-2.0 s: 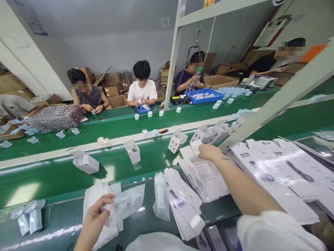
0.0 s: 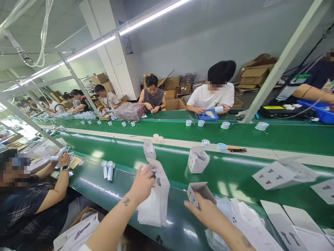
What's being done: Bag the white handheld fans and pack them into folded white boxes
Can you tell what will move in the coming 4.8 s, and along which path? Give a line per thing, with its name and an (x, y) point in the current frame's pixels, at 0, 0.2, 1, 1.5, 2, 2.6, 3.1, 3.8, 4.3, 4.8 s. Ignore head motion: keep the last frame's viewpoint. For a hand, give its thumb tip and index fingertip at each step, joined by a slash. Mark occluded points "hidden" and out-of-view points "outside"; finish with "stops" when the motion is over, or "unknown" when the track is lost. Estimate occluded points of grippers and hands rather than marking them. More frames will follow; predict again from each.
white product box: (158, 174) (134, 158) (132, 148) stops
white product box: (199, 196) (202, 194) (197, 193) (193, 193) (193, 193) (193, 193) (193, 193) (192, 197) (192, 194) (189, 188)
pale handheld fan: (111, 170) (111, 170) (111, 168) (149, 187) (164, 225) (174, 235) (173, 235) (194, 184) (204, 187) (192, 188)
translucent bubble bag: hidden hidden hidden (142, 197) (144, 191) (149, 198) (172, 233) (194, 183) (209, 187) (193, 189)
left hand: (151, 184)/(154, 186) (127, 162)/(130, 164) (113, 170)/(111, 171) (145, 188)/(146, 193) (143, 205)/(145, 207) (156, 225)/(160, 228) (164, 214)/(165, 212) (180, 183)/(180, 180) (201, 186)/(199, 180) (194, 208)/(195, 199)

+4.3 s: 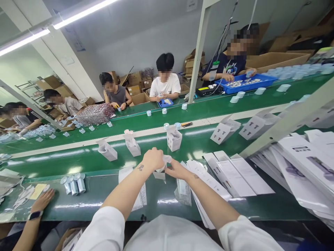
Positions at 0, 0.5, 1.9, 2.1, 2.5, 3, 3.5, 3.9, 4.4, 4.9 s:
white product box: (161, 171) (157, 167) (96, 154) stops
white product box: hidden hidden hidden hidden hidden hidden (219, 174) (219, 174) (219, 174) (224, 168)
pale handheld fan: (164, 161) (158, 166) hidden hidden hidden hidden hidden hidden hidden hidden
pale handheld fan: (81, 183) (81, 183) (80, 181) (84, 180) (127, 176) (140, 207) (157, 207) (157, 207) (158, 194) (157, 178)
translucent bubble bag: (165, 160) (158, 166) hidden hidden hidden hidden hidden hidden hidden hidden
translucent bubble bag: (133, 190) (133, 190) (133, 190) (133, 190) (133, 190) (133, 185) (131, 190) (153, 195) (159, 196) (157, 181)
left hand: (160, 161)/(159, 157) (162, 180)/(162, 173) (85, 177)/(82, 179) (88, 181)/(86, 184) (128, 190)/(128, 187) (126, 196)/(128, 197) (138, 203)/(139, 204) (144, 194)/(143, 194) (154, 193)/(154, 192) (147, 169)/(146, 175)

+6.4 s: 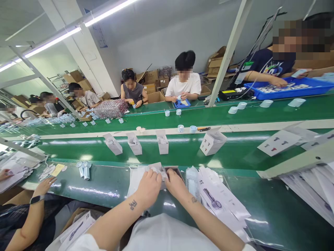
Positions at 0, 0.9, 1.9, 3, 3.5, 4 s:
white product box: (171, 176) (92, 146) (99, 145) stops
pale handheld fan: (87, 169) hidden (99, 165) (144, 221) (152, 223) (147, 201)
translucent bubble bag: (137, 180) (137, 180) (137, 180) (139, 186) (130, 192) (153, 203)
left hand: (159, 188)/(159, 180) (92, 150)/(94, 152) (99, 167)/(101, 170) (133, 207)/(134, 212) (141, 210)/(144, 214) (147, 209)/(147, 193)

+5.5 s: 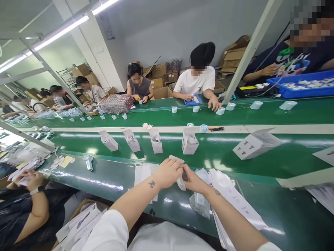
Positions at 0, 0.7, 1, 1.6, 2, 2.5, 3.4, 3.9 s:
white product box: (180, 171) (138, 165) (94, 146) (101, 138) (104, 136) stops
pale handheld fan: (89, 162) (89, 162) (89, 162) (89, 162) (94, 161) (160, 180) (169, 218) (182, 231)
translucent bubble bag: (144, 174) (144, 174) (144, 174) (144, 174) (144, 174) (145, 180) (153, 189) (168, 189)
left hand: (177, 175)/(180, 172) (127, 169)/(128, 169) (94, 149)/(95, 150) (96, 142)/(97, 140) (97, 160)/(97, 164) (146, 199)/(146, 194) (148, 197)/(148, 202) (165, 206)/(168, 212)
right hand: (178, 179)/(178, 168) (139, 171)/(140, 157) unknown

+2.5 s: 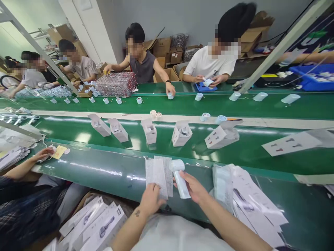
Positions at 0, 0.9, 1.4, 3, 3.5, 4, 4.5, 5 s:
white product box: hidden hidden hidden hidden hidden (250, 231) (210, 198) (228, 205)
pale handheld fan: (180, 178) (195, 221) (215, 237) hidden outside (200, 171) (189, 178) hidden
translucent bubble bag: (158, 176) (179, 192) (200, 194) hidden outside (214, 178) (197, 184) hidden
left hand: (164, 198)/(162, 192) (179, 206)/(179, 211) (208, 221)/(212, 228) unknown
right hand: (177, 172)/(177, 174) (201, 217)/(197, 211) (226, 227)/(222, 222) unknown

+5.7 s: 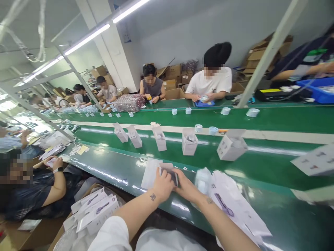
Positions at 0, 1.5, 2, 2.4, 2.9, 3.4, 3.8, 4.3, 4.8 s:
white product box: (168, 175) (114, 133) stops
white product box: (230, 206) (230, 206) (230, 206) (227, 205) (223, 202) (204, 194) (178, 183) (154, 182) (148, 179)
handheld fan in bag: (203, 181) (205, 185) (175, 172) (157, 167) (154, 174) stops
right hand: (174, 188)/(171, 171) (200, 185)/(215, 188) (174, 179)/(178, 174) (238, 205)/(249, 199) (233, 204)/(239, 203) (207, 195)/(210, 198) (188, 225)/(176, 169) (167, 208)/(148, 172) (157, 196)/(143, 161)

